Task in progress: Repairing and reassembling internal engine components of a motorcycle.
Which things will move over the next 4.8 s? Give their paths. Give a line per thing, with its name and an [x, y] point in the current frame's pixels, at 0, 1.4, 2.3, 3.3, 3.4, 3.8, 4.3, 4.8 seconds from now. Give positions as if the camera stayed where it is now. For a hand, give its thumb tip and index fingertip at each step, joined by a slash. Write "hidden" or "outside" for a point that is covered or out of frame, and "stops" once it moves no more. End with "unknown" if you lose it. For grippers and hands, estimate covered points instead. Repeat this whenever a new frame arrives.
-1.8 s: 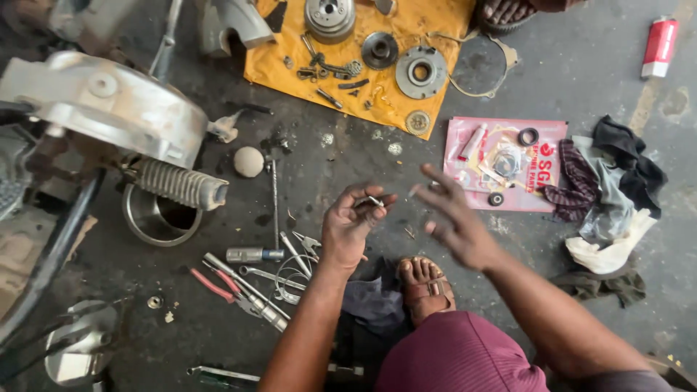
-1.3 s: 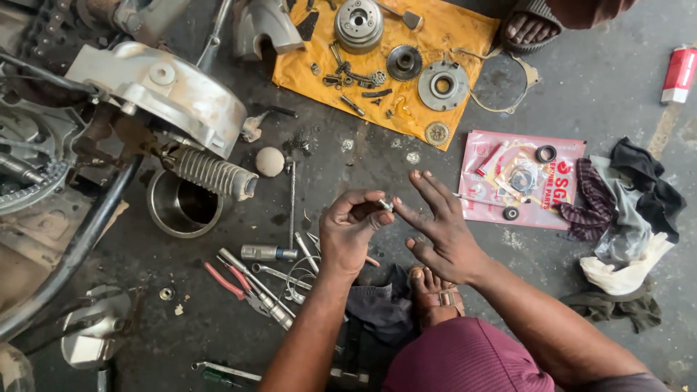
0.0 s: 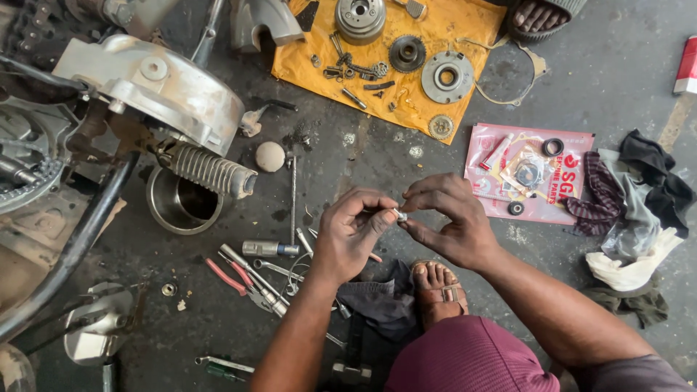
small silver bolt: [399, 215] [386, 211] hidden [271, 252] [234, 268] [132, 263] [10, 257] [28, 294]
left hand: [392, 215]/[390, 205] [383, 208]/[375, 204] [370, 196]/[364, 201] [250, 247]/[259, 242] [215, 267]/[224, 262] [126, 307]/[137, 288] [29, 352]/[1, 350] [47, 308]/[26, 301]
right hand: [407, 228]/[408, 208] [391, 224]/[394, 210] [398, 217]/[383, 201] [283, 256]/[277, 244] [243, 273]/[233, 260] [102, 277]/[96, 258] [34, 267]/[28, 249] [45, 304]/[17, 298]

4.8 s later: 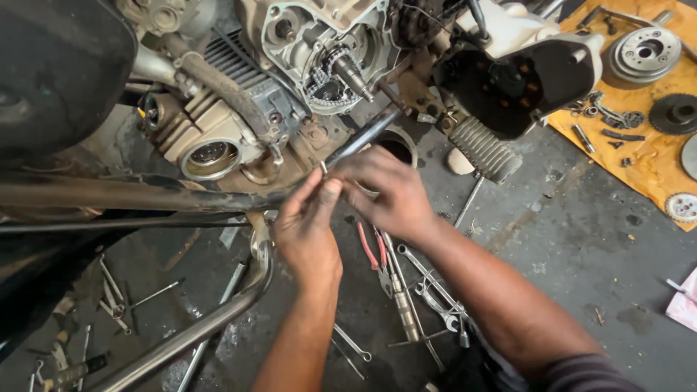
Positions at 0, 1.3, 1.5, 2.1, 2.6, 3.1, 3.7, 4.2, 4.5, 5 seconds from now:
small silver bolt: [323, 169] [335, 180] [340, 175] [349, 173] [356, 172] [353, 170] [334, 157] [315, 150] [303, 151] [303, 146]
silver timing chain: [325, 78] [313, 52] [315, 50] [326, 36] [331, 32] [327, 39] [322, 44] [323, 49] [321, 50] [317, 52]
left hand: [331, 188]/[316, 173] [336, 196]/[326, 185] [340, 190]/[330, 179] [349, 188]/[340, 176] [356, 187]/[347, 177] [352, 185]/[344, 173] [335, 172]/[326, 162] [320, 164]/[309, 154] [307, 164]/[294, 155] [305, 159]/[293, 152]
right hand: [340, 186]/[336, 170] [328, 99]/[306, 66] [315, 106]/[307, 64] [332, 81]/[312, 43] [316, 62]/[329, 57] [316, 92]/[306, 61] [319, 85]/[298, 67] [317, 92]/[298, 69] [312, 90]/[299, 72] [317, 92]/[292, 69]

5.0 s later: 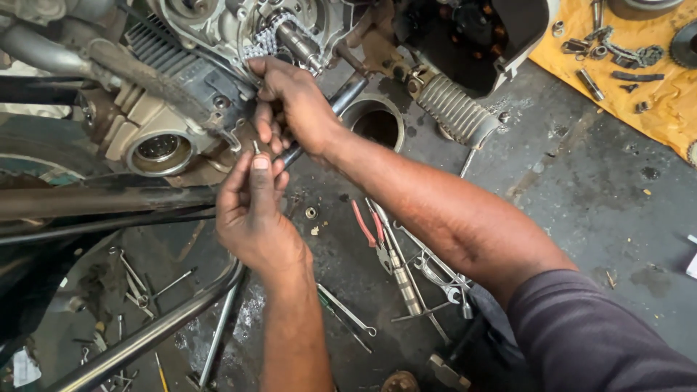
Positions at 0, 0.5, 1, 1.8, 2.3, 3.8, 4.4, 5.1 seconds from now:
small silver bolt: [257, 148] [250, 149] [256, 146] [233, 120] [232, 112] hidden hidden hidden
silver timing chain: [265, 40] [266, 40] [260, 44] [259, 51] [274, 52] [289, 53] [288, 55] [283, 55]
left hand: [259, 162]/[250, 155] [254, 162]/[245, 155] [260, 157]/[251, 150] [243, 133]/[240, 126] [248, 128]/[239, 128] [256, 106]/[235, 95] [249, 114]/[238, 116] [265, 120]/[243, 128]
right hand: [270, 86]/[246, 63] [264, 89]/[254, 73] [268, 87]/[242, 70] [265, 93]/[237, 76] [272, 95]/[246, 83] [276, 88]/[255, 84] [277, 87]/[259, 87] [281, 86]/[254, 84]

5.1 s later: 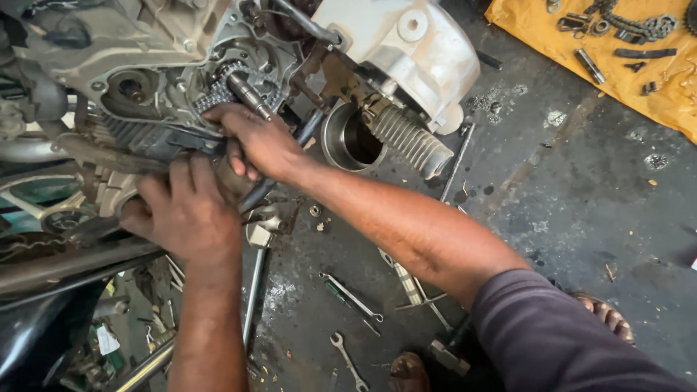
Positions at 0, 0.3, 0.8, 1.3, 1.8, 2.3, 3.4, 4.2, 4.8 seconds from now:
silver timing chain: [217, 93] [204, 82] stops
left hand: [219, 160]/[200, 171] [204, 162]/[193, 156] [152, 224]/[55, 190] [48, 390]/[22, 373] outside outside outside outside outside/[74, 385]
right hand: [231, 118]/[208, 115] [243, 142]/[215, 121] [172, 159]/[164, 143] [194, 122]/[201, 136] [212, 127]/[221, 147] [198, 133]/[215, 154] [213, 126]/[209, 137] [215, 118]/[220, 138] [221, 116]/[229, 134]

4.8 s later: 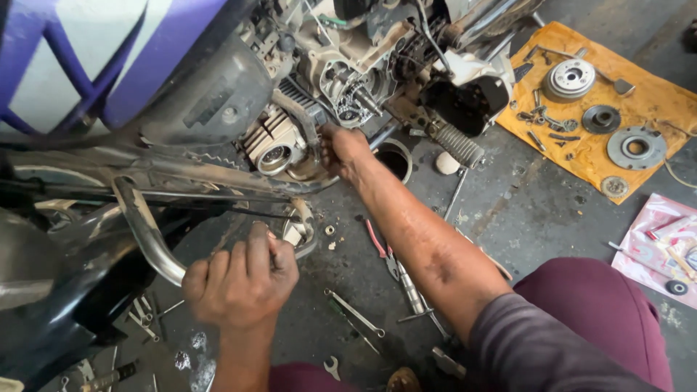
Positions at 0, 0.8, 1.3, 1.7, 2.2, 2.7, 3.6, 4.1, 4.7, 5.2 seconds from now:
grey cloth rag: hidden hidden [512, 323] [595, 357] [598, 342] [566, 328] outside outside outside outside
slim T-handle socket wrench: [167, 310] [167, 310] [167, 310] [167, 310] [167, 310] [167, 310] [167, 310] [167, 310] [167, 310] [186, 381]
left hand: [260, 233]/[258, 230] [275, 228]/[267, 215] [504, 349]/[504, 325] [622, 339]/[618, 337] [625, 342]/[621, 349] [548, 309]/[573, 301] outside outside outside outside
right hand: [319, 129]/[323, 139] [334, 123]/[345, 130] [581, 327]/[571, 313] [595, 382]/[579, 380] [640, 389]/[629, 367] [571, 339]/[561, 314] outside outside [247, 363]/[239, 354] [218, 384]/[225, 372]

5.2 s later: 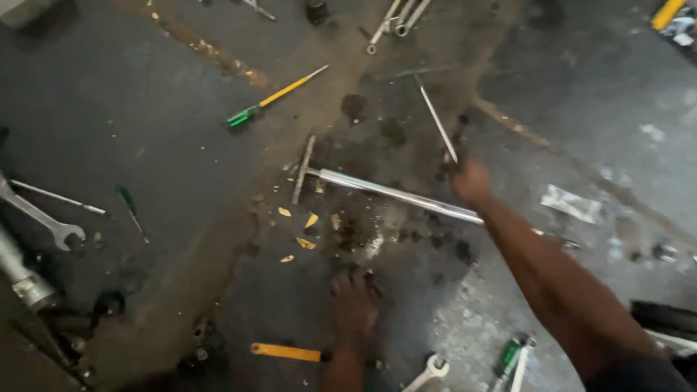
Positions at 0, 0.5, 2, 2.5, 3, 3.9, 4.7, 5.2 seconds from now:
grey cloth rag: [365, 279] [493, 211] outside stops
slim T-handle socket wrench: [436, 118] [552, 283] hidden hidden hidden hidden hidden hidden
left hand: [371, 288]/[362, 268] [498, 211]/[494, 202] outside outside outside outside outside outside
right hand: [447, 159]/[447, 157] [516, 320]/[522, 294] outside outside outside outside outside outside

